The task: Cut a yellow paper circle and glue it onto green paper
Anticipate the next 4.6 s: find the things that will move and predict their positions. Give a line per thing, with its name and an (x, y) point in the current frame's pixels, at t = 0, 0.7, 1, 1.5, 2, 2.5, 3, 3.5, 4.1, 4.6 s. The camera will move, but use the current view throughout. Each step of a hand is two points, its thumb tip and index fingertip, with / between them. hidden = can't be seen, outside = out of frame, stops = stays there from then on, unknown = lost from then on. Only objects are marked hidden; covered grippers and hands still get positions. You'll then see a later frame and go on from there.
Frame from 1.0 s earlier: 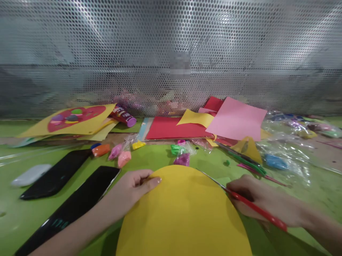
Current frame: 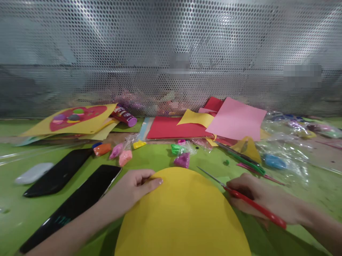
yellow paper circle: (182, 222) (183, 223) (182, 223) (182, 224) (183, 227) (183, 228) stops
red-handled scissors: (242, 198) (242, 201) (242, 201) (241, 201) (242, 202) (242, 205) (241, 205) (240, 204) (241, 206) (241, 208)
left hand: (164, 179)/(154, 192) (164, 180)/(155, 193) (163, 180)/(157, 193) (164, 180)/(155, 194) (166, 183)/(152, 194) (166, 183)/(154, 195) (165, 184)/(153, 196) (166, 184)/(153, 196) (168, 188)/(157, 199) (167, 190)/(155, 201)
right hand: (232, 200)/(246, 206) (238, 206)/(245, 209) (234, 207)/(244, 213) (237, 202)/(247, 207) (237, 206)/(247, 209) (240, 209)/(246, 212) (238, 208)/(247, 213) (239, 207)/(248, 211) (240, 212)/(248, 215) (242, 213)/(250, 216)

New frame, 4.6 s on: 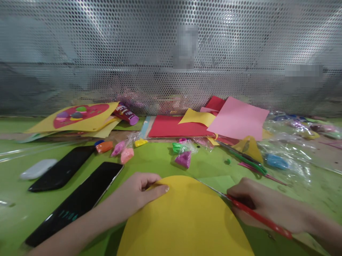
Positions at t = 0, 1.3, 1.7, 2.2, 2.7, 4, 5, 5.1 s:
yellow paper circle: (184, 227) (184, 228) (183, 228) (183, 228) (183, 228) (182, 181) (152, 157) (156, 159)
red-handled scissors: (242, 206) (243, 207) (243, 207) (242, 206) (239, 201) (241, 167) (267, 156) (269, 157)
left hand: (169, 187)/(157, 198) (169, 187)/(158, 198) (168, 187)/(156, 198) (168, 186)/(156, 198) (170, 186)/(159, 198) (154, 163)/(154, 158) (137, 160)/(143, 154) unknown
right hand: (243, 211)/(251, 214) (240, 211)/(250, 216) (240, 209)/(250, 214) (240, 208)/(252, 214) (236, 202)/(249, 207) (225, 168)/(225, 173) (246, 153)/(245, 162) (249, 152)/(248, 162)

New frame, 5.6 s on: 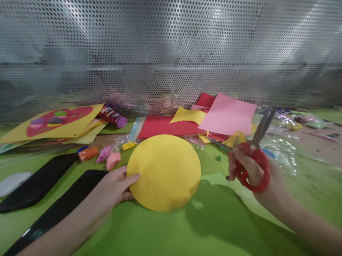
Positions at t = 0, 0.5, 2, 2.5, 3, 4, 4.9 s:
yellow paper circle: (164, 173) (170, 195) (170, 202) (169, 201) (169, 203) stops
red-handled scissors: (254, 152) (236, 166) (228, 177) (227, 176) (228, 176) (227, 178) (228, 179)
right hand: (232, 151)/(234, 161) (220, 171)/(233, 178) (222, 185)/(218, 189) (223, 182)/(230, 189) (219, 182)/(224, 191) (221, 183)/(233, 189) (221, 187)/(228, 192)

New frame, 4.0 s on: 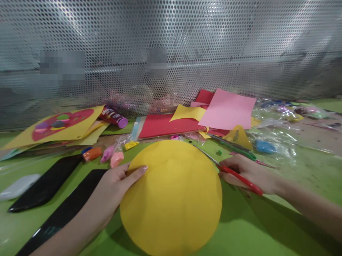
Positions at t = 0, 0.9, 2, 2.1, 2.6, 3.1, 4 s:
yellow paper circle: (171, 197) (171, 197) (169, 197) (170, 198) (172, 203) stops

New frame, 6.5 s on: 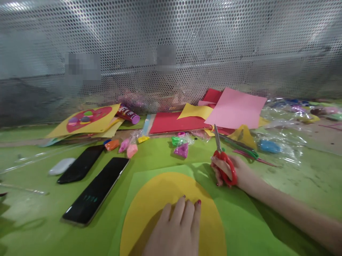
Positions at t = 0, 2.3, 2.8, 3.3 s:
yellow paper circle: (173, 217) (181, 229) (183, 219) (184, 213)
red-handled scissors: (222, 158) (259, 135) (251, 137) (240, 138)
right hand: (210, 160)/(215, 168) (242, 136)/(240, 146) (240, 136)/(243, 140) (228, 138)/(232, 147)

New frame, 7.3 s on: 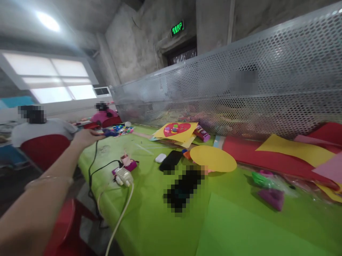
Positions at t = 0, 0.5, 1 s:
blue hot glue gun: (109, 124) (169, 76) hidden
left hand: (110, 132)/(102, 138) (165, 89)/(154, 93) unknown

